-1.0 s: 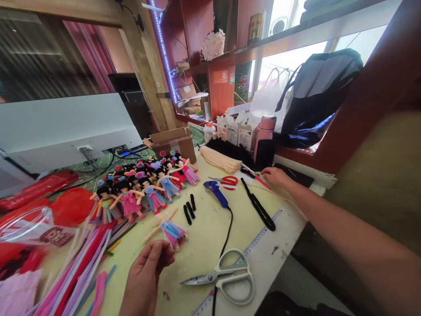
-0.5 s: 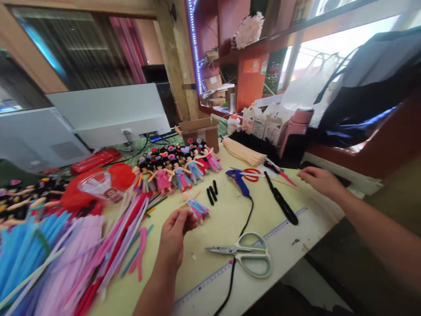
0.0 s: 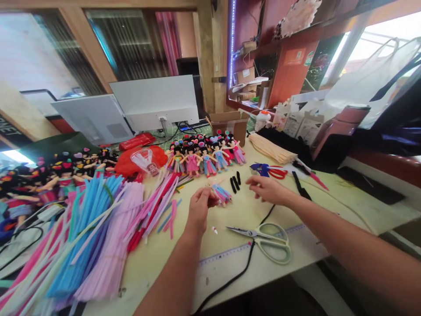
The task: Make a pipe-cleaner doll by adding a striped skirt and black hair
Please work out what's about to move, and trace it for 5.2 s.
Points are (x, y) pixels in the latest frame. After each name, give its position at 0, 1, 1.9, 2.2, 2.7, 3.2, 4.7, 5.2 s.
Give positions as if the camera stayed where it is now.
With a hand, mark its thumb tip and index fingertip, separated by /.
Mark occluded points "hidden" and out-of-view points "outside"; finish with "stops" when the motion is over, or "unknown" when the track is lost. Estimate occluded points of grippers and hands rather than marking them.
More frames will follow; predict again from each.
bunch of short black pipe cleaners: (235, 182) (237, 185) (241, 187) (240, 186) (248, 179) (248, 178) (243, 182) (244, 182)
left hand: (212, 186)/(213, 198) (208, 184)/(212, 197) (238, 192)/(240, 184) (242, 191)/(239, 183) (241, 190)/(240, 190) (247, 191)/(242, 194) (238, 189)/(236, 188) (240, 189)/(238, 189)
right hand: (253, 187)/(247, 186) (235, 188)/(232, 183) (238, 194)/(234, 193) (237, 192)/(235, 193) (240, 187)/(238, 188) (243, 185)/(238, 185) (239, 185)/(240, 187) (240, 186)/(243, 188)

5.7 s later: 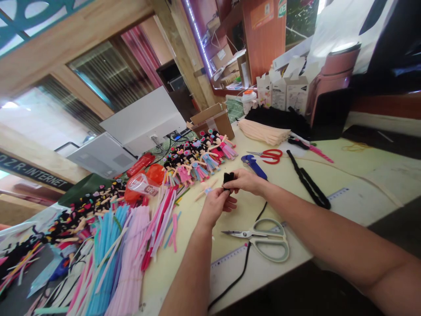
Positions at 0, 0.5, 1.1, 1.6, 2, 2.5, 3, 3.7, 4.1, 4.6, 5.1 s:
bunch of short black pipe cleaners: (228, 181) (227, 181) (226, 183) (227, 185) (226, 186) (228, 186) (228, 188) (214, 190) (212, 190) (221, 194) (216, 197)
single short black pipe cleaner: hidden hidden hidden hidden hidden (306, 138) (306, 138) (295, 136) (298, 139) (255, 185) (206, 206)
left hand: (232, 190)/(234, 194) (233, 191)/(233, 194) (233, 194)/(233, 198) (233, 197)/(233, 201) (230, 199)/(233, 201) (228, 190)/(232, 193) (233, 195)/(234, 197) (219, 195)/(221, 198) (217, 195)/(220, 199) (223, 200)/(228, 202) (221, 202)/(226, 203)
right hand: (223, 187)/(225, 188) (222, 189)/(227, 189) (222, 190)/(222, 190) (221, 189)/(226, 191) (222, 191)/(226, 192) (222, 189)/(227, 188) (224, 194)/(228, 191) (298, 143)/(295, 142) (295, 140)/(296, 140) (256, 185)/(265, 180) (216, 202)/(228, 198)

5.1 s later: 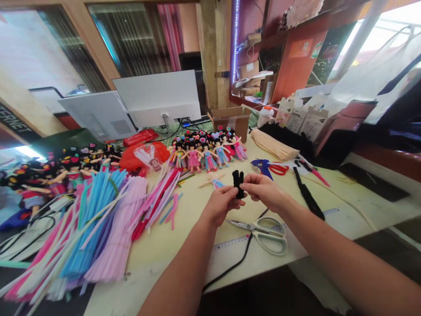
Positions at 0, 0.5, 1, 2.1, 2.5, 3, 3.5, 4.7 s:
bunch of short black pipe cleaners: (236, 183) (239, 185) (237, 185) (242, 190) (242, 186) (237, 186) (227, 175) (234, 189)
single short black pipe cleaner: (241, 183) (244, 185) (318, 158) (304, 162) stops
large white-handled scissors: (259, 232) (259, 232) (259, 232) (259, 232) (259, 232) (257, 231) (263, 199) (256, 198)
left hand: (242, 188)/(243, 192) (241, 190)/(244, 193) (243, 189)/(242, 193) (242, 195)/(244, 202) (243, 191)/(246, 198) (236, 189)/(238, 194) (232, 174)/(230, 180) (238, 189)/(238, 194)
right hand: (238, 187)/(246, 187) (238, 190)/(245, 191) (316, 152)/(318, 153) (242, 184)/(243, 186) (239, 187)/(241, 190) (273, 238)/(256, 227) (265, 211)/(251, 195) (251, 206)/(243, 199)

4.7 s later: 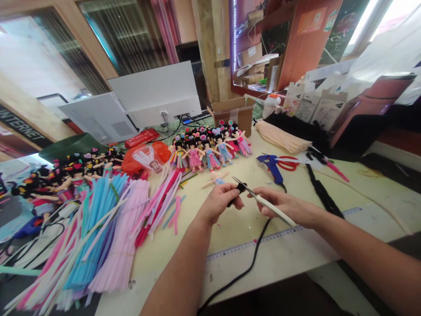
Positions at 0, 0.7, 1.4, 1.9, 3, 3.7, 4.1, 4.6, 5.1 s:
bunch of short black pipe cleaners: (238, 191) (239, 192) (242, 196) (242, 199) (220, 194) (220, 193) (220, 193) (218, 193) (215, 193)
large white-handled scissors: (264, 201) (265, 202) (265, 202) (266, 204) (291, 226) stops
tiny black pipe-cleaner offcut: hidden hidden hidden hidden (256, 177) (256, 177) (256, 177) (256, 177) (245, 164)
left hand: (243, 192)/(243, 197) (245, 193)/(245, 198) (247, 196)/(247, 199) (248, 197)/(248, 200) (226, 191)/(226, 192) (224, 191)/(225, 194) (224, 191)/(224, 194) (223, 190)/(224, 192) (219, 189)/(221, 191)
right hand: (258, 212)/(249, 202) (257, 212)/(250, 204) (258, 207)/(250, 203) (258, 207)/(253, 208) (292, 218)/(284, 212) (267, 198)/(266, 200) (261, 197)/(259, 199) (261, 175)/(258, 175) (247, 164)/(247, 165)

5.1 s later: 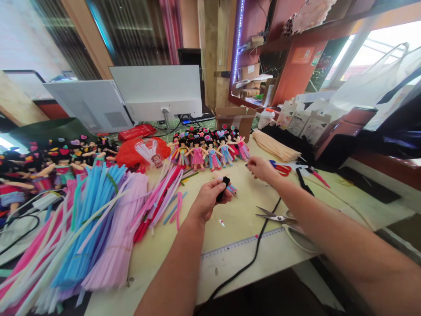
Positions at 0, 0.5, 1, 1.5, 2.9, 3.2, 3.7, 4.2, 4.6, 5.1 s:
pipe-cleaner doll with striped skirt: (230, 188) (230, 188) (230, 188) (230, 188) (230, 188) (230, 188) (230, 188) (223, 184) (217, 182) (221, 182)
bunch of short black pipe cleaners: (223, 188) (218, 185) (211, 184) (208, 179) (245, 191) (245, 188) stops
tiny black pipe-cleaner offcut: (247, 165) (237, 86) hidden hidden hidden hidden hidden hidden hidden hidden
left hand: (229, 183)/(228, 186) (221, 177)/(222, 185) (212, 175)/(214, 180) (209, 173)/(209, 175) (239, 195)/(240, 185) (225, 186)/(228, 183) (214, 184)/(217, 182) (211, 182)/(212, 183) (219, 177)/(221, 178) (228, 181)/(227, 180)
right hand: (248, 165)/(248, 166) (238, 91)/(237, 91) (228, 109)/(227, 104) (209, 181)/(209, 182) (245, 188)/(242, 185) (248, 181)/(244, 178) (246, 184)/(249, 187) (225, 186)/(229, 181) (221, 186)/(227, 182) (234, 177)/(234, 180)

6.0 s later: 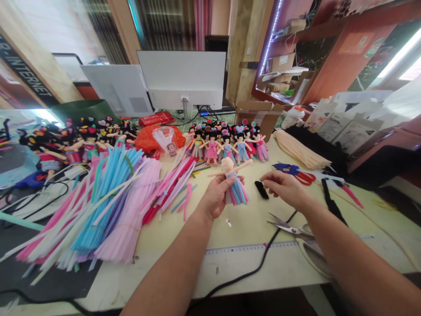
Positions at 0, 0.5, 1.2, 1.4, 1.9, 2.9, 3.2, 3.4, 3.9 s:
pipe-cleaner doll with striped skirt: (233, 181) (240, 181) (244, 177) (247, 177) (249, 178) (246, 180) (244, 178) (246, 178) (249, 179)
left hand: (236, 176)/(237, 175) (239, 174)/(242, 177) (247, 186)/(247, 178) (248, 188)/(249, 178) (251, 191)/(253, 182) (251, 187)/(252, 181) (246, 185)/(251, 178) (244, 181)/(251, 177) (245, 181)/(250, 178)
right hand: (263, 184)/(261, 183) (239, 185)/(246, 187) (244, 183)/(251, 187) (244, 184)/(252, 188) (247, 184)/(253, 188) (244, 185)/(249, 186) (247, 184)/(249, 185) (246, 184)/(250, 186) (245, 186)/(254, 189)

